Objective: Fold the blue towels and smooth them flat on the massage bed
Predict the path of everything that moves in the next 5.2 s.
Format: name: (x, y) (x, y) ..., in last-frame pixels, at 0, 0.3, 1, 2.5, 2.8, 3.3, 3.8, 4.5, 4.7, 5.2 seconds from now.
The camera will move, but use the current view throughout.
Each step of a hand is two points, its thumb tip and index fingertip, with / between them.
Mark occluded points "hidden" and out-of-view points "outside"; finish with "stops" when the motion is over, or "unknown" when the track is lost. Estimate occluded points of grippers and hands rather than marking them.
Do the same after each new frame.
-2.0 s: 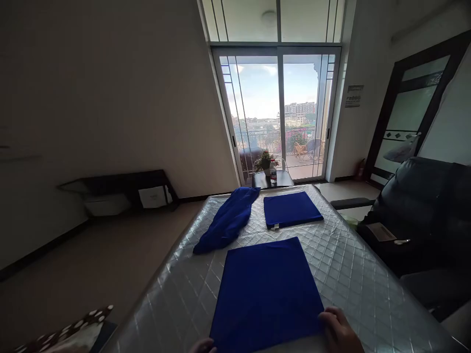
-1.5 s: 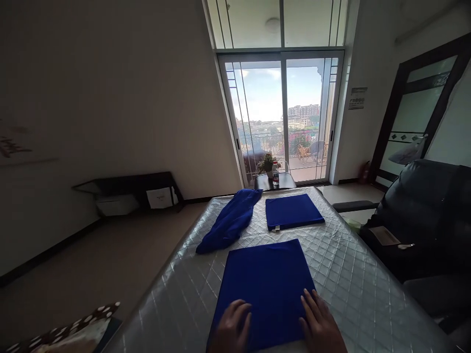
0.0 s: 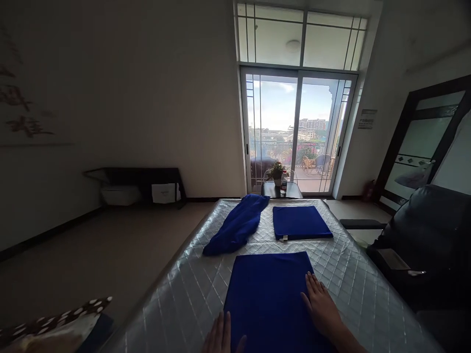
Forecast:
right hand: (302, 294)/(305, 276) (304, 295)/(305, 278) (304, 296)/(305, 279) (301, 268)/(299, 254) (301, 265)/(301, 253) stops

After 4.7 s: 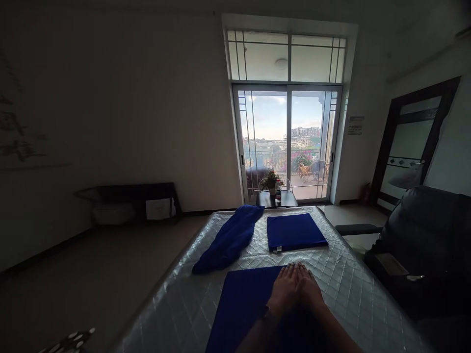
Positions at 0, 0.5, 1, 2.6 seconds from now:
left hand: (300, 279)/(296, 265) (259, 280)/(253, 268) (245, 281)/(239, 270) (305, 278)/(306, 266)

